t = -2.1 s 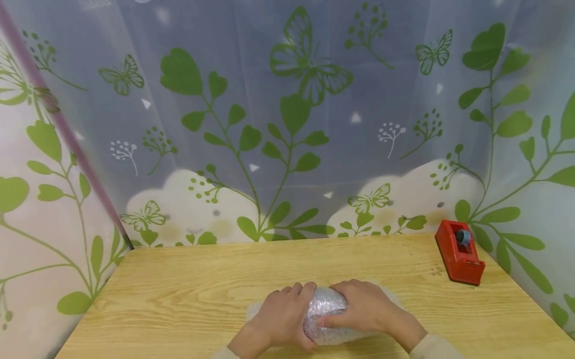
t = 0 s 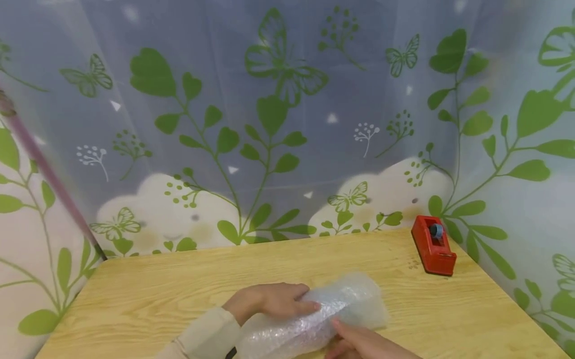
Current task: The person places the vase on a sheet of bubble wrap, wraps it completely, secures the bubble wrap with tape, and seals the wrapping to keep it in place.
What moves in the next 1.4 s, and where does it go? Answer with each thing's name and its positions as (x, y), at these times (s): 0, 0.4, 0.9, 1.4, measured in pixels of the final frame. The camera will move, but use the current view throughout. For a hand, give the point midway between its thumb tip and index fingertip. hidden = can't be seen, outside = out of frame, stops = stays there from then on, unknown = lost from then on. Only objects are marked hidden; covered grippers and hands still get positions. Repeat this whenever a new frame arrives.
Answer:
bubble-wrapped vase: (313, 318) (297, 314) (290, 292) (293, 286)
left hand: (311, 292) (294, 283) (277, 259) (278, 254)
right hand: (329, 327) (309, 295) (298, 264) (300, 253)

